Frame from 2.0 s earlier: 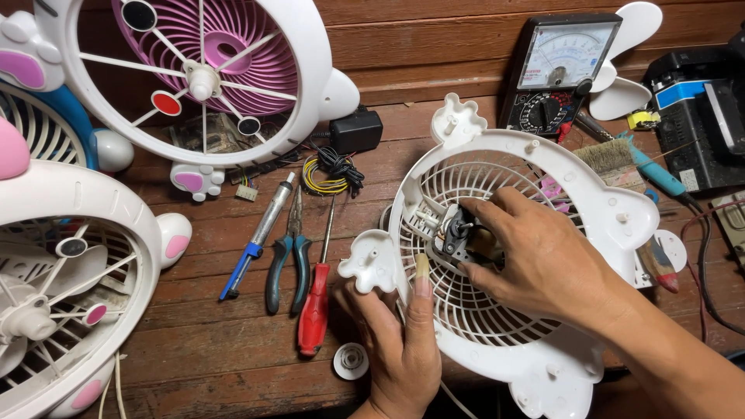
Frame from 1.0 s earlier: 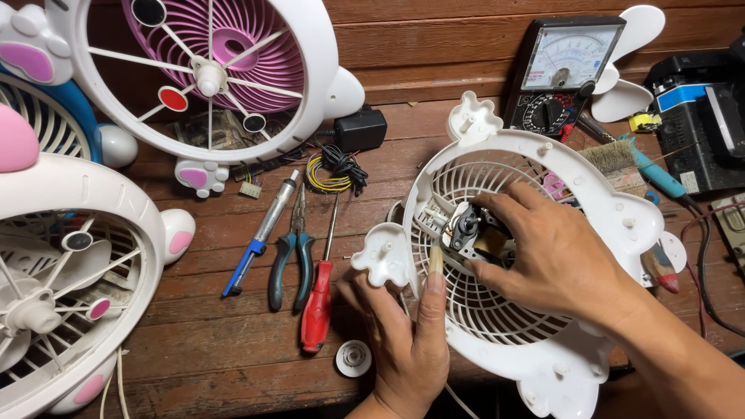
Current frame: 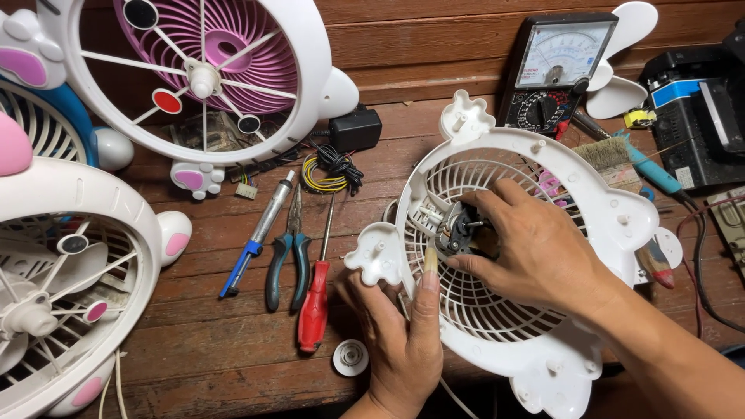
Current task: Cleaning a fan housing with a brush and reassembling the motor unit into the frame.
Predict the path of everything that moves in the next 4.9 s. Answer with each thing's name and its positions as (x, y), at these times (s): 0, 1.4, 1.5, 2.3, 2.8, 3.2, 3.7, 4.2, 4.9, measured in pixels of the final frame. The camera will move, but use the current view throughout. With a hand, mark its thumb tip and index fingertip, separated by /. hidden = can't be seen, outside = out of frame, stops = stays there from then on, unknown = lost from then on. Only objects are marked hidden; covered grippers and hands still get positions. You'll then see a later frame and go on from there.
white plastic fan housing with grille and ears: (506, 253) (463, 277) (461, 279) (467, 268) (465, 253) (471, 252) (475, 253) (481, 257) (488, 264)
small metal fan motor: (468, 232) (485, 233) (483, 235) (481, 228) (484, 227) (487, 227) (474, 240) stops
left hand: (427, 280)/(384, 252) (324, 205)/(316, 163) (310, 276)/(308, 223) (412, 362)/(365, 310) (363, 292)/(342, 259) (372, 289)/(358, 260) (383, 290)/(369, 265) (397, 307)/(376, 282) (434, 344)/(386, 295)
right hand: (449, 263)/(464, 196) (504, 264)/(468, 192) (501, 265)/(464, 194) (494, 263)/(470, 189) (514, 252)/(463, 198) (518, 249)/(461, 199) (508, 239)/(447, 218) (508, 245)/(451, 225) (463, 280)/(474, 205)

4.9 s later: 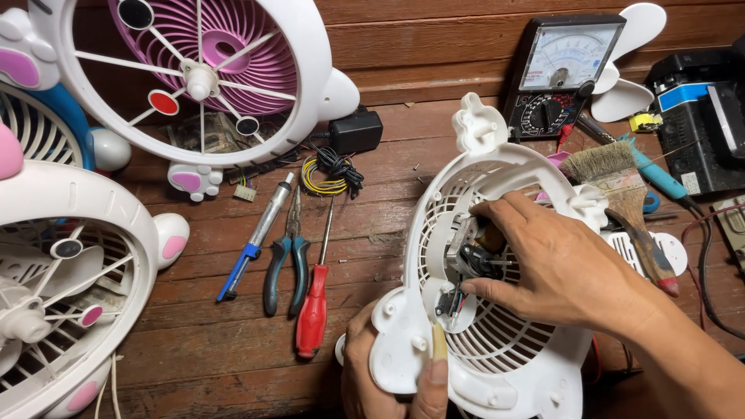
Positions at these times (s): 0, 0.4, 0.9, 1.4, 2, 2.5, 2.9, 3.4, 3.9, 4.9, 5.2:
white plastic fan housing with grille and ears: (495, 277) (497, 278) (498, 282) (497, 282) (496, 280) (493, 277) (478, 264) (457, 241) (441, 226) (454, 233) (454, 233)
small metal fan motor: (482, 250) (490, 246) (483, 248) (480, 249) (476, 248) (477, 249) (465, 239) (461, 226) (455, 217) (462, 203) (462, 203)
left hand: (439, 360)/(389, 307) (441, 365)/(402, 324) (447, 371)/(407, 334) (450, 373)/(407, 332) (447, 370)/(403, 328) (445, 365)/(399, 325) (392, 313)/(368, 285) (338, 211)/(338, 195) (331, 161)/(313, 129) (384, 192)/(333, 140) (446, 291)/(447, 267)
right hand: (468, 289)/(479, 212) (491, 283)/(486, 210) (491, 284)/(484, 210) (490, 284)/(487, 217) (481, 287)/(483, 216) (479, 285)/(483, 216) (465, 274)/(467, 195) (521, 207)/(532, 160) (491, 251)/(455, 184) (474, 237)/(446, 173) (475, 237)/(447, 174)

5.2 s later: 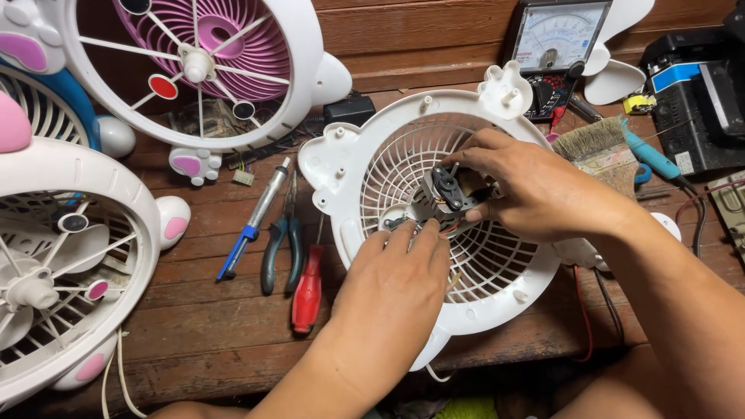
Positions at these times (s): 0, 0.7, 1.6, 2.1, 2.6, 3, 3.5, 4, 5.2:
left hand: (439, 273)/(441, 251) (451, 264)/(447, 246) (449, 257)/(444, 250) (428, 258)/(442, 259) (427, 255)/(429, 256) (431, 255)/(435, 257) (440, 261)/(453, 239) (462, 273)/(452, 245) (450, 260)/(443, 258)

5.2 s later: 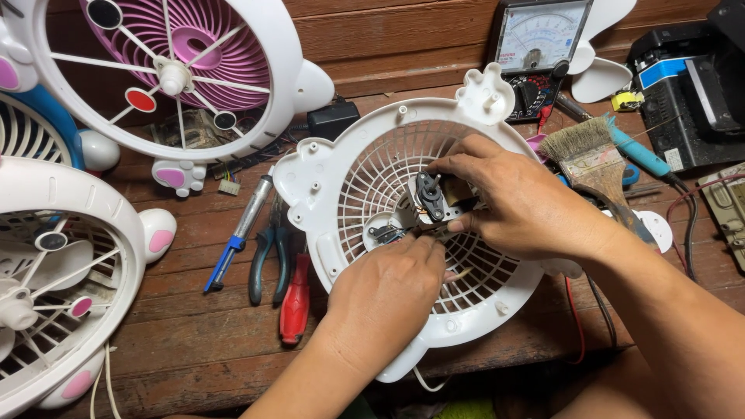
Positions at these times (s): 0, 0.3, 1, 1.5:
small metal fan motor: (439, 197) (439, 195) (436, 200) (434, 213)
left hand: (438, 265)/(432, 263) (451, 272)/(433, 270) (463, 288)/(429, 259) (455, 297)/(411, 264)
right hand: (454, 231)/(429, 162) (452, 230)/(426, 163) (457, 228)/(422, 163) (458, 238)/(421, 176)

